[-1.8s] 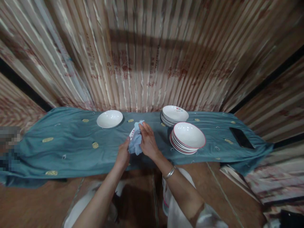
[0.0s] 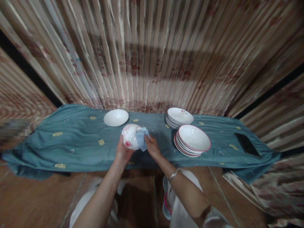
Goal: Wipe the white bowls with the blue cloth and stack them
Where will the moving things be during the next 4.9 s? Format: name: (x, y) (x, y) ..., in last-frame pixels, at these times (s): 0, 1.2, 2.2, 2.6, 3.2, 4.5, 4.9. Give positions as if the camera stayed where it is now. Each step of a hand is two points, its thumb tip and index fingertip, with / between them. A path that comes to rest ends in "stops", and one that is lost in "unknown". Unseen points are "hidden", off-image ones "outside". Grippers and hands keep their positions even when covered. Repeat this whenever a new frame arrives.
white bowl with red flower pattern: (133, 136) (136, 136) (133, 136) (135, 135) (137, 135) (160, 135) (178, 132)
blue cloth: (142, 137) (138, 136) (136, 138) (137, 137) (139, 140) (162, 134) (180, 140)
left hand: (123, 135)/(130, 131) (130, 134)/(135, 131) (125, 135)/(131, 132) (128, 135)/(133, 131) (129, 134)/(134, 131) (154, 141)/(154, 140) (166, 142)/(170, 142)
right hand: (144, 135)/(142, 133) (140, 141)/(140, 130) (138, 144)/(139, 135) (141, 139)/(144, 130) (144, 141)/(142, 137) (166, 123)/(164, 120) (181, 124)/(178, 124)

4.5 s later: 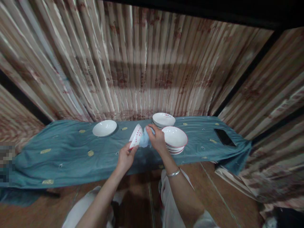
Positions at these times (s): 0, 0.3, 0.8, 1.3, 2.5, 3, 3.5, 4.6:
white bowl with red flower pattern: (137, 137) (146, 132) (171, 127) (174, 132) (174, 134) (175, 135) stops
white bowl with blue flower pattern: (105, 128) (105, 128) (105, 128) (105, 128) (105, 128) (105, 128) (105, 128) (110, 132)
blue cloth: (145, 137) (159, 141) (184, 138) (186, 141) (184, 144) (191, 137) (149, 148) (136, 142)
left hand: (138, 145)/(138, 144) (148, 144)/(152, 144) (170, 139)/(156, 120) unknown
right hand: (147, 127)/(146, 126) (158, 127)/(157, 127) (186, 128)/(182, 128) (188, 132)/(183, 133) (187, 134)/(183, 133) (195, 127)/(195, 126) (150, 135)/(147, 133) (138, 138)/(135, 135)

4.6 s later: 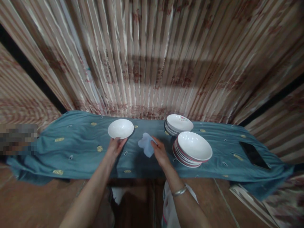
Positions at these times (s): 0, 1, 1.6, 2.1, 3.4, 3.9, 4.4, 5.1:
white bowl with blue flower pattern: (121, 129) (142, 143) (144, 142) (143, 143) (144, 142) (145, 143) (147, 141) (144, 143)
blue cloth: (147, 144) (148, 146) (139, 143) (148, 138) (146, 142) (141, 149) (138, 138) (147, 136)
left hand: (122, 138)/(117, 131) (140, 149)/(135, 142) (138, 147)/(135, 140) (139, 148)/(135, 140) (140, 148)/(135, 140) (139, 147)/(135, 140) (139, 148)/(136, 140) (141, 150)/(136, 140)
right hand: (150, 141)/(147, 136) (147, 153)/(142, 152) (138, 148)/(133, 141) (144, 147)/(142, 139) (141, 148)/(140, 147) (139, 152)/(137, 154) (139, 144)/(137, 135) (147, 143)/(146, 133)

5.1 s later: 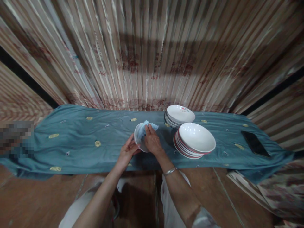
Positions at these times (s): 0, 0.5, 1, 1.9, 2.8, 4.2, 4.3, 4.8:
white bowl with blue flower pattern: (143, 137) (144, 136) (145, 137) (144, 138) (141, 142) (136, 141) (136, 142) (137, 140)
blue cloth: (146, 129) (148, 140) (140, 143) (145, 145) (157, 139) (136, 134) (139, 129) (146, 129)
left hand: (140, 144)/(135, 133) (140, 143)/(135, 133) (134, 139)/(136, 134) (132, 138)/(135, 134) (126, 136)/(130, 135) stops
right hand: (146, 136)/(145, 126) (148, 143)/(145, 145) (138, 141)/(134, 138) (145, 155)/(140, 148) (155, 139)/(153, 139) (133, 143)/(130, 133) (137, 138)/(135, 128) (148, 130)/(146, 125)

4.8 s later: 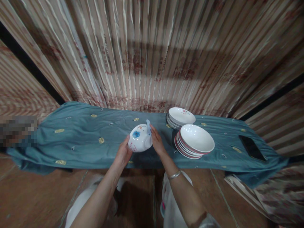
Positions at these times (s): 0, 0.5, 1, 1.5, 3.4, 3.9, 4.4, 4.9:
white bowl with blue flower pattern: (140, 138) (138, 138) (135, 138) (130, 134) (132, 137) (130, 135) (135, 133) (139, 139)
blue cloth: (149, 128) (149, 133) (146, 135) (137, 140) hidden (135, 141) (129, 137) (139, 126)
left hand: (130, 135)/(135, 133) (127, 136)/(132, 132) (124, 136)/(129, 131) (121, 134)/(126, 128) (121, 136)/(127, 131) (120, 136)/(127, 130) (120, 134)/(128, 133) (133, 134)/(134, 137)
right hand: (151, 130)/(148, 125) (150, 131)/(147, 128) (145, 138)/(147, 132) (131, 154)/(133, 140) unknown

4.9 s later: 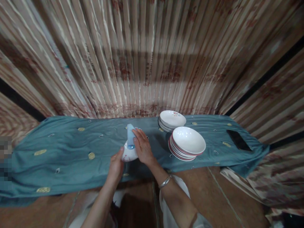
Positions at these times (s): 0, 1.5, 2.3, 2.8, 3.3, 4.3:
white bowl with blue flower pattern: (132, 149) (125, 139) (128, 140) (128, 141) (127, 142) (127, 145)
blue cloth: (131, 136) (125, 145) (131, 143) (132, 147) (134, 139) (139, 139)
left hand: (125, 146)/(127, 149) (117, 144)/(123, 142) (119, 144)/(122, 139) (118, 144)/(124, 141) unknown
right hand: (135, 139)/(132, 130) (123, 162)/(122, 147) (135, 152)/(135, 137) (135, 157)/(132, 145) (132, 149)/(131, 137) (140, 138)/(134, 136)

